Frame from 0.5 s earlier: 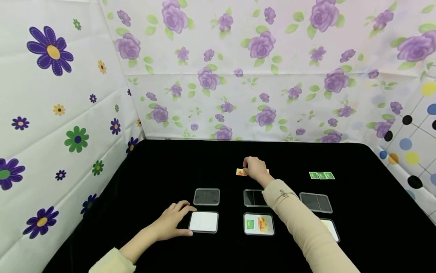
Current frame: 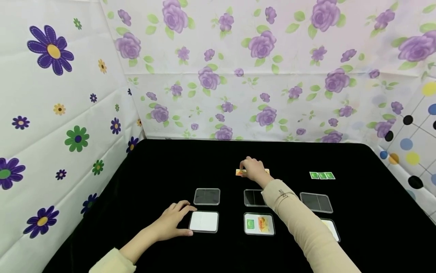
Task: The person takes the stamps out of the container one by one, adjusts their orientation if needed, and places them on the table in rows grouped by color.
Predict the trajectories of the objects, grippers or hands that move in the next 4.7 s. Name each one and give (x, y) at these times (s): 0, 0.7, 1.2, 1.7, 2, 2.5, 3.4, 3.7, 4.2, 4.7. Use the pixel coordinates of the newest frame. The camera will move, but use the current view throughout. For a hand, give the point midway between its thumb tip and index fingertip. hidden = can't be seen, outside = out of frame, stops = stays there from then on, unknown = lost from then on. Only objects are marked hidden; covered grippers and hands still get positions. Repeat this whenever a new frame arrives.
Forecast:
left hand: (193, 218) (193, 218) (193, 216) (196, 213) (202, 210) (217, 206) (239, 213) (244, 215) (246, 220) (245, 223)
right hand: (238, 172) (241, 168) (251, 167) (256, 169) (258, 171) (261, 173) (263, 180) (262, 186) (256, 200) (252, 212)

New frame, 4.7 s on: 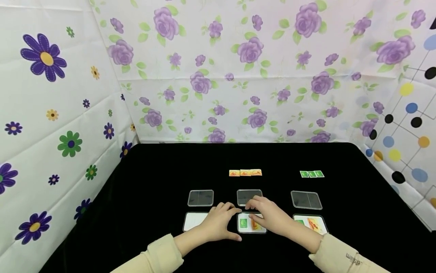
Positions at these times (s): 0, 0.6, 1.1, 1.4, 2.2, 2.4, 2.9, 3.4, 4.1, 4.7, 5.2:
green stamp: (243, 223) (243, 223) (243, 223) (243, 223) (243, 223) (243, 223) (243, 224) (243, 222) (249, 212) (273, 184) (286, 173)
right hand: (244, 211) (240, 218) (239, 220) (240, 220) (241, 220) (242, 220) (241, 219) (241, 217) (247, 207) (271, 180) (283, 169)

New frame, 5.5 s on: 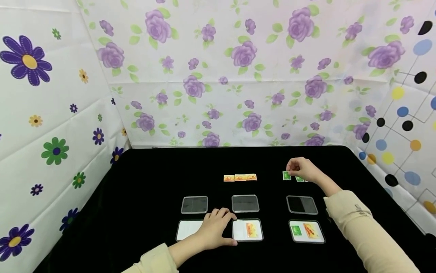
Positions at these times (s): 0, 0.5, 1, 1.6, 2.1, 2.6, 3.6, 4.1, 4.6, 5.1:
right hand: (284, 172) (289, 173) (287, 174) (289, 174) (288, 173) (280, 182) (260, 217) (254, 224) (249, 228) (248, 228)

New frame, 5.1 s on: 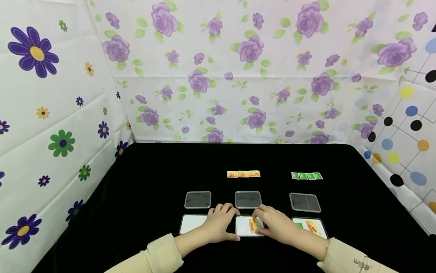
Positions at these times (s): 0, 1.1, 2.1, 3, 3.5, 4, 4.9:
orange stamp: (254, 226) (255, 224) (259, 225) (263, 210) (265, 200) (270, 196) (273, 191)
right hand: (252, 224) (252, 221) (253, 220) (259, 203) (261, 193) (263, 190) (270, 186)

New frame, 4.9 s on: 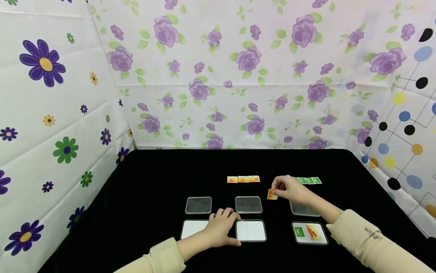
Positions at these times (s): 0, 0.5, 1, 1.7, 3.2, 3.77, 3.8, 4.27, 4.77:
orange stamp: (272, 195) (279, 189) (280, 183) (276, 177) (267, 176) (266, 178) stops
right hand: (270, 190) (271, 185) (274, 179) (271, 173) (262, 172) stops

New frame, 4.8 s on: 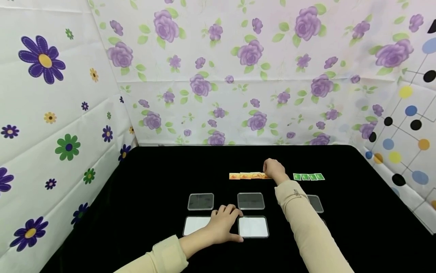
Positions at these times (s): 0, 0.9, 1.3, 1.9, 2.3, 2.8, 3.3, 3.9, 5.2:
left hand: (240, 225) (241, 225) (241, 225) (241, 224) (241, 225) (240, 224) (244, 224) (262, 222) (298, 219)

